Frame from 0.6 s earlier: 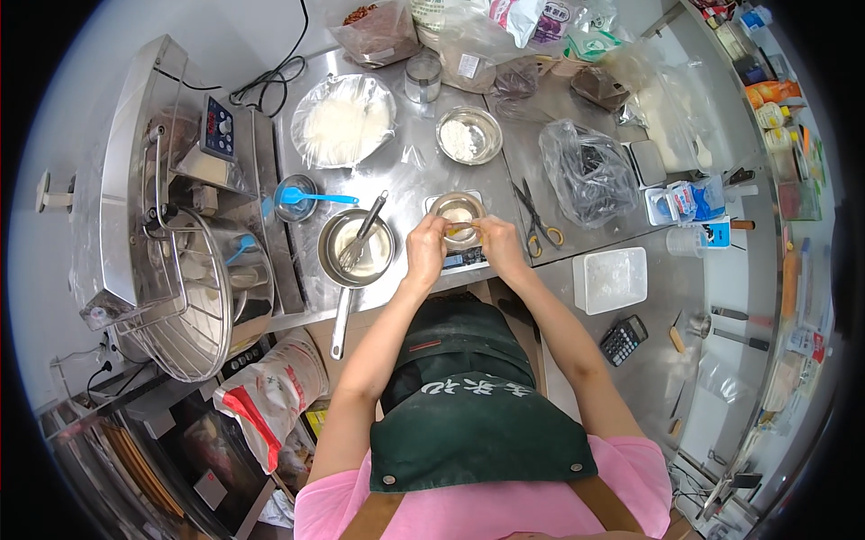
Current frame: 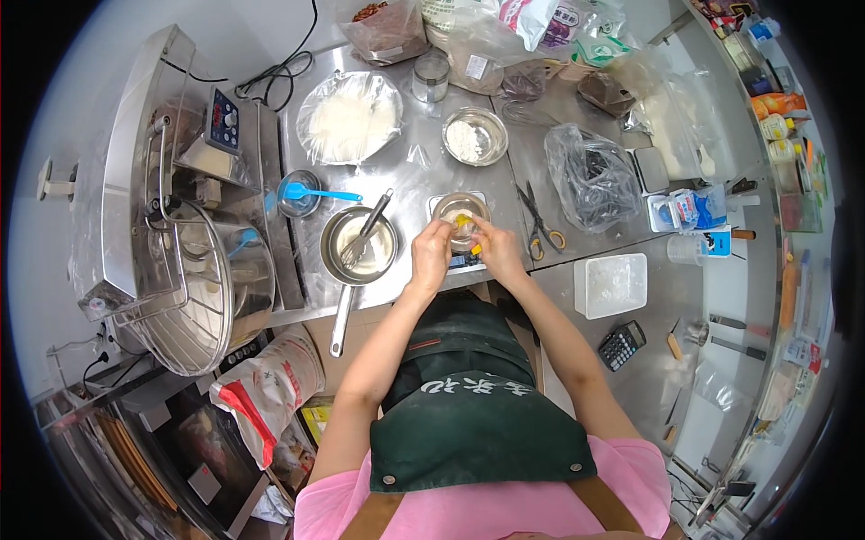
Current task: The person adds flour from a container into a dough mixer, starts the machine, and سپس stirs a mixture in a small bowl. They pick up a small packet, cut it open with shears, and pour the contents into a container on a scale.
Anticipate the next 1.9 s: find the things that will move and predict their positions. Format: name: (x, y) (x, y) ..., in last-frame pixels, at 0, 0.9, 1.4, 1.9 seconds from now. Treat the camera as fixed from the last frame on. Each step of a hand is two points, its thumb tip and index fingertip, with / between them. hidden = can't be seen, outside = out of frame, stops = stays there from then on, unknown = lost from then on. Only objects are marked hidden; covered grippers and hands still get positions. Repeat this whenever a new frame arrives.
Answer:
small yellow and red packet: (465, 227) (472, 219) (484, 199) (330, 369)
left hand: (445, 233)/(452, 228) (408, 278)/(399, 263) (371, 375)/(366, 366) (367, 472)/(367, 467)
right hand: (479, 233)/(475, 215) (492, 227)/(484, 219) (497, 206)/(494, 208) (339, 375)/(342, 374)

